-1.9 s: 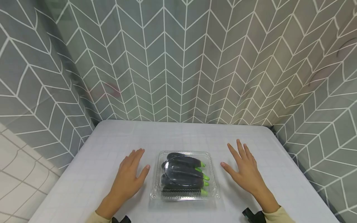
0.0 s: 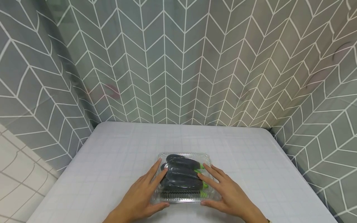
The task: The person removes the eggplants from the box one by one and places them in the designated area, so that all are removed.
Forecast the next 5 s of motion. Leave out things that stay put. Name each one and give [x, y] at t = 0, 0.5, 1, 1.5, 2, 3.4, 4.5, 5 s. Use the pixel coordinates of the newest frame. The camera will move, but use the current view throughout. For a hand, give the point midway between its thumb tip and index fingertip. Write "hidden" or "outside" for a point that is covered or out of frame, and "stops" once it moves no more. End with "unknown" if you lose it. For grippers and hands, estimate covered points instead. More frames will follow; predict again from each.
left hand: [167, 189] [166, 189] [166, 190] [166, 187] [166, 187] [158, 181] [154, 182] [152, 181]

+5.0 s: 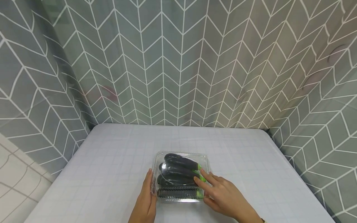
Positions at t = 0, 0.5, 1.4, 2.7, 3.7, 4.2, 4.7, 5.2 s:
clear plastic clamshell box lid: [180, 172] [181, 168] [184, 148] [183, 136] [183, 132] [182, 137] [181, 141] [180, 143]
right hand: [199, 189] [200, 184] [211, 157] [209, 146] [206, 147] stops

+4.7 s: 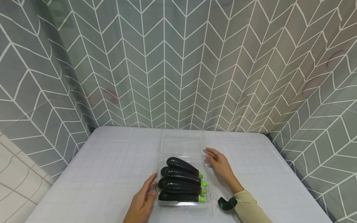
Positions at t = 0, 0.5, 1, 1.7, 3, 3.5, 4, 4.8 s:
dark purple eggplant: [182, 185] [182, 185] [182, 185] [182, 185] [182, 187] [182, 184] [186, 178] [202, 159]
right hand: [205, 153] [207, 152] [195, 165] [188, 189] [186, 191] [188, 187] [190, 181] [205, 162]

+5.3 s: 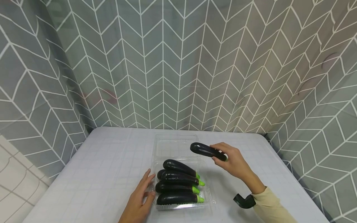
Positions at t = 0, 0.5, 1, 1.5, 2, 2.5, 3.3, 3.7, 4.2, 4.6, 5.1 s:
dark purple eggplant: [208, 151] [213, 144] [215, 140] [218, 140] stops
right hand: [211, 154] [217, 147] [219, 142] [223, 142] [224, 141] [222, 141] [221, 141] [222, 141] [221, 142] [220, 140] [213, 139]

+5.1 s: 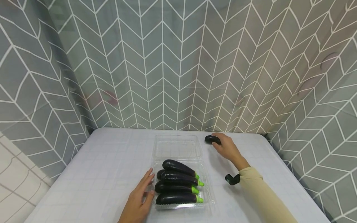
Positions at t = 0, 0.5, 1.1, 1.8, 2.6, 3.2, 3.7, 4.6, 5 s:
dark purple eggplant: [180, 177] [180, 177] [180, 177] [180, 177] [179, 177] [179, 178] [179, 178] [185, 165] [190, 160]
right hand: [213, 140] [199, 148] [187, 163] [183, 174] [182, 179] [182, 181] [182, 181] [188, 168] [193, 163]

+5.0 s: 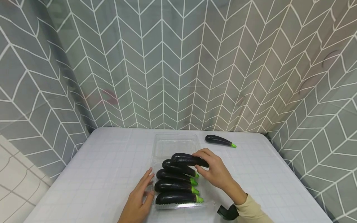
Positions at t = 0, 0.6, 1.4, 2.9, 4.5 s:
dark purple eggplant: [190, 160] [198, 153] [209, 146] [218, 144] [218, 148]
right hand: [193, 163] [201, 156] [212, 149] [223, 145] [223, 149]

